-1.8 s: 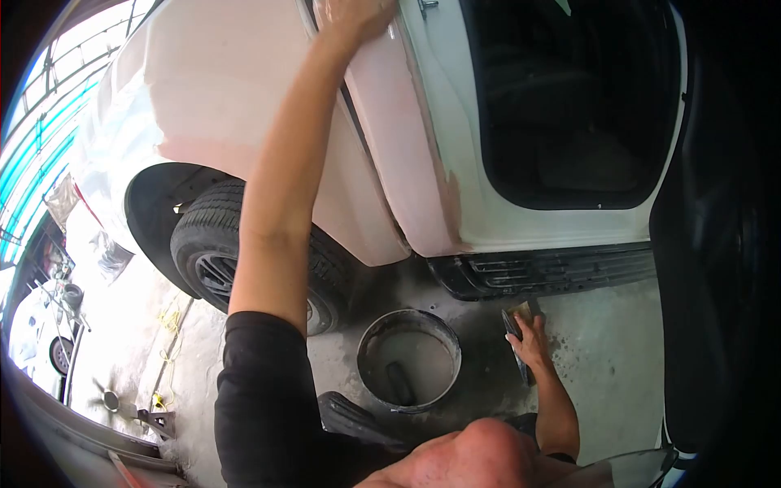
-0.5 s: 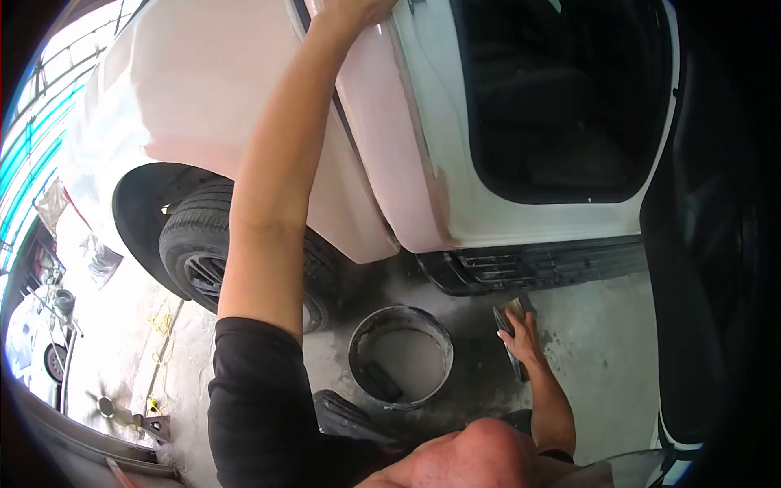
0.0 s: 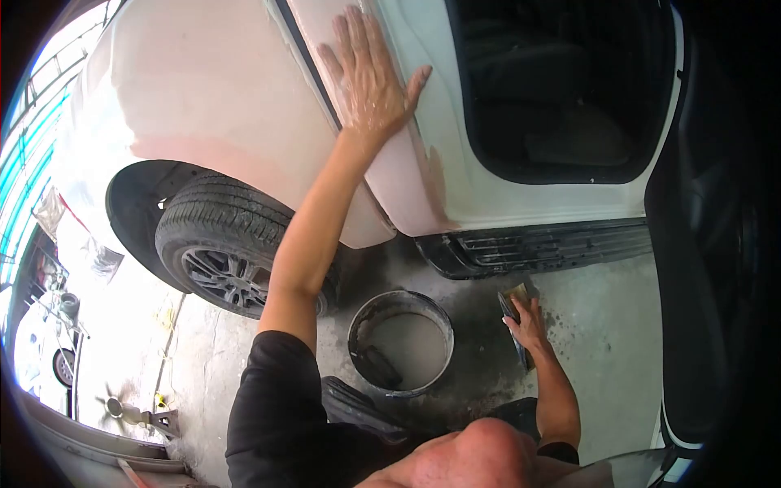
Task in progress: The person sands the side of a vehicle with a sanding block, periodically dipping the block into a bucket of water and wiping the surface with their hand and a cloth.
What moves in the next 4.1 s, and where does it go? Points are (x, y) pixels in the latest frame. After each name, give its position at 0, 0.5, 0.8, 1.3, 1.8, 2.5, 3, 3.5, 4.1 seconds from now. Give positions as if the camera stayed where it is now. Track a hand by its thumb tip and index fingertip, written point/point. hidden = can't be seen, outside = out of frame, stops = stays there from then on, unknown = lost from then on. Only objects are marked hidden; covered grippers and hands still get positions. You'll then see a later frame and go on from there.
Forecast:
sanding block with sandpaper: (517, 315) (511, 306) (441, 184) (373, 65) (394, 5) (412, 127) (395, 102) (352, 15) hidden
left hand: (429, 69)/(367, 17) (440, 225)/(417, 176) (389, 321)/(385, 297) (371, 317)/(359, 306) (374, 322)/(360, 308) stops
right hand: (505, 322)/(514, 296) (498, 314)/(506, 287) (428, 206)/(419, 172) (360, 78)/(322, 54) (332, 21)/outside (397, 133)/(365, 113) (382, 116)/(345, 95) (337, 33)/(297, 7) outside

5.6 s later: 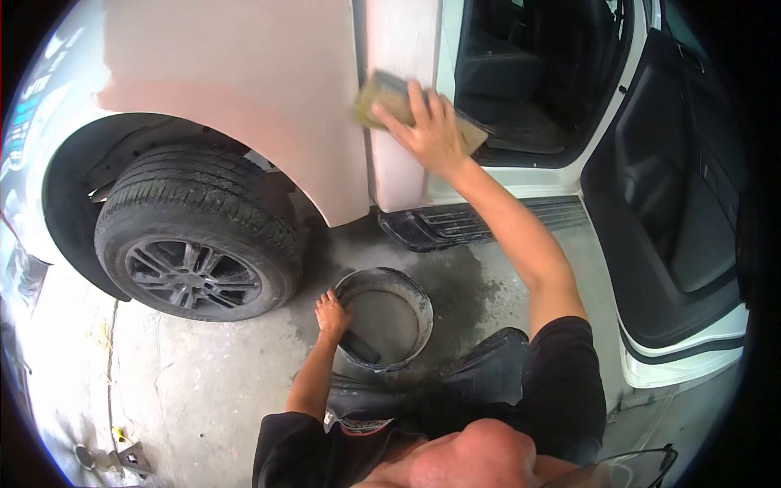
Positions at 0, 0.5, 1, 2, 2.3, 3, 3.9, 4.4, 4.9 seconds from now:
sanding block with sandpaper: (417, 115) (433, 116) (445, 105) (454, 8) (445, 48) outside outside outside outside
right hand: (396, 110)/(370, 97) (412, 113)/(393, 96) (420, 112)/(407, 92) (421, 14)/outside (413, 49)/(407, 12) outside outside outside outside

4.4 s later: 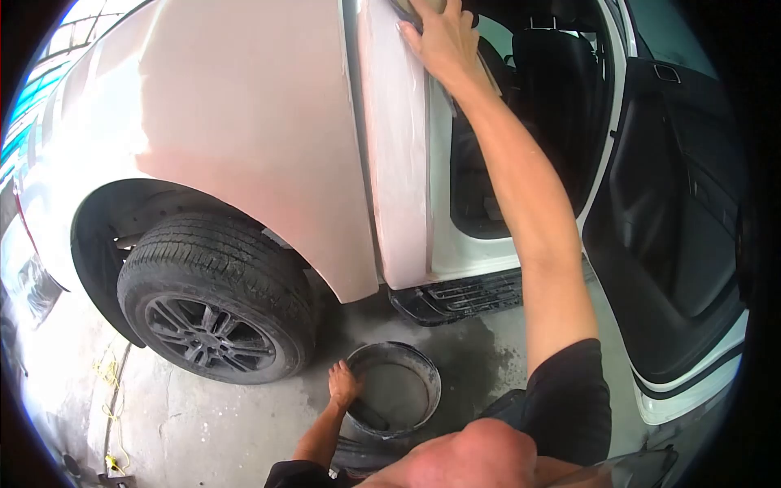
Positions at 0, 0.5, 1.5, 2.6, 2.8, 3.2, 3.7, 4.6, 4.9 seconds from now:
sanding block with sandpaper: (445, 27) (435, 42) (415, 105) (426, 136) (417, 179) (415, 151) (423, 186) (442, 72) (440, 65)
right hand: (413, 25)/outside (403, 48)/(403, 12) (390, 105)/(373, 72) (402, 146)/(383, 126) (400, 181)/(379, 166) (397, 151)/(373, 131) (406, 190)/(387, 177) (402, 79)/(399, 46) (405, 71)/(400, 36)

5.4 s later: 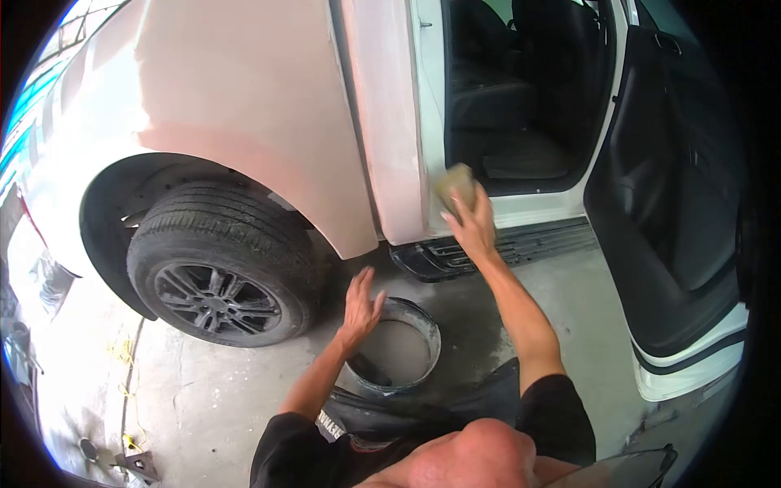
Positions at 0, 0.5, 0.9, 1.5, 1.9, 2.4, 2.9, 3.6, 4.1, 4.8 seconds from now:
sanding block with sandpaper: (459, 195) (504, 275) (498, 273) (500, 277) (498, 273) (496, 273) (499, 277) (501, 287) stops
left hand: (383, 294)/(369, 270) (425, 105)/(399, 56) outside (426, 174)/(405, 132) (440, 74)/(415, 24) (433, 62)/(409, 21) (428, 293)/(421, 258) (405, 381)/(400, 376) (397, 373)/(394, 364) (381, 332)/(387, 333)
right hand: (447, 215)/(453, 188) (503, 263)/(520, 251) (496, 265)/(510, 251) (495, 272)/(507, 258) (493, 268)/(506, 252) (493, 268)/(504, 253) (494, 274)/(505, 259) (495, 282)/(507, 266) stops

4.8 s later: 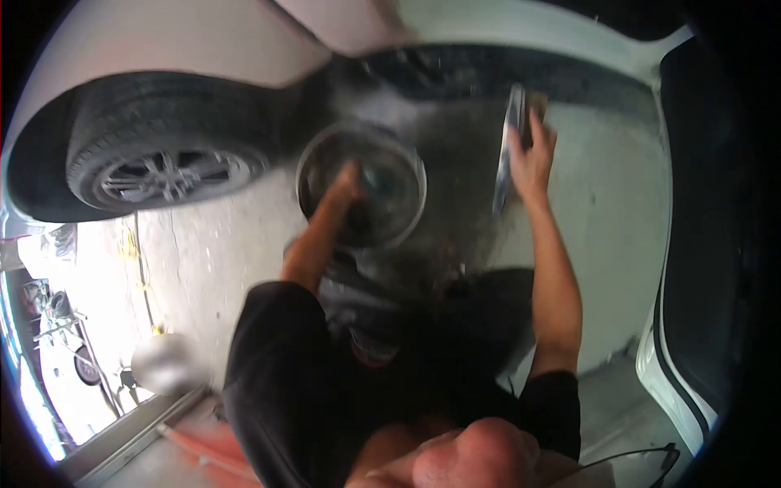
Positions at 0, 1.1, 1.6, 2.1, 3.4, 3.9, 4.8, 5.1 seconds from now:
sanding block with sandpaper: (517, 140) (495, 133) (484, 125) (489, 121) (468, 117) (464, 126) (490, 138) (483, 128)
blue-green cloth: (372, 182) (391, 177) hidden hidden hidden (366, 56) hidden hidden
left hand: (359, 163)/(370, 161) (400, 185)/(402, 163) unknown
right hand: (508, 130)/(530, 108) (484, 122)/(508, 100) (474, 113)/(495, 93) (478, 112)/(501, 87) (455, 112)/(475, 82) (451, 120)/(472, 87) (477, 132)/(497, 103) (471, 121)/(490, 95)

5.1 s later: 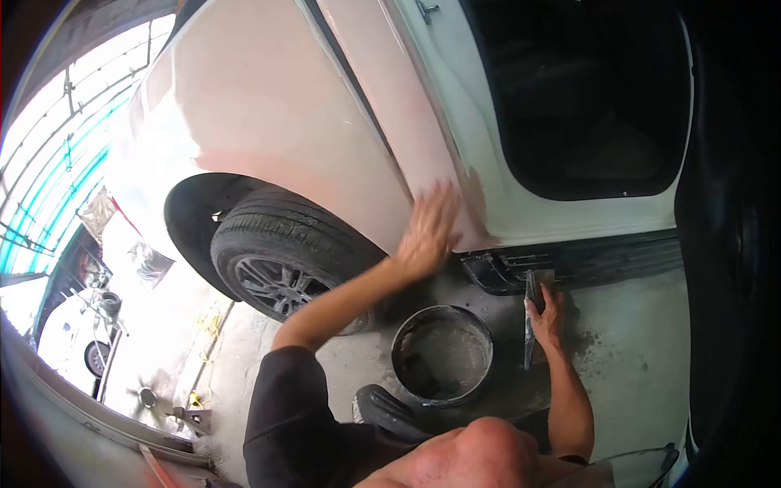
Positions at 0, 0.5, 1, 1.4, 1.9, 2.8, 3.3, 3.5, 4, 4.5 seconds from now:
left hand: (459, 240)/(455, 201) outside (443, 65)/(387, 25) (469, 156)/(425, 115) (469, 179)/(435, 133) (470, 141)/(426, 95) (454, 112)/(404, 68) outside (436, 68)/(382, 26) (470, 198)/(445, 151)

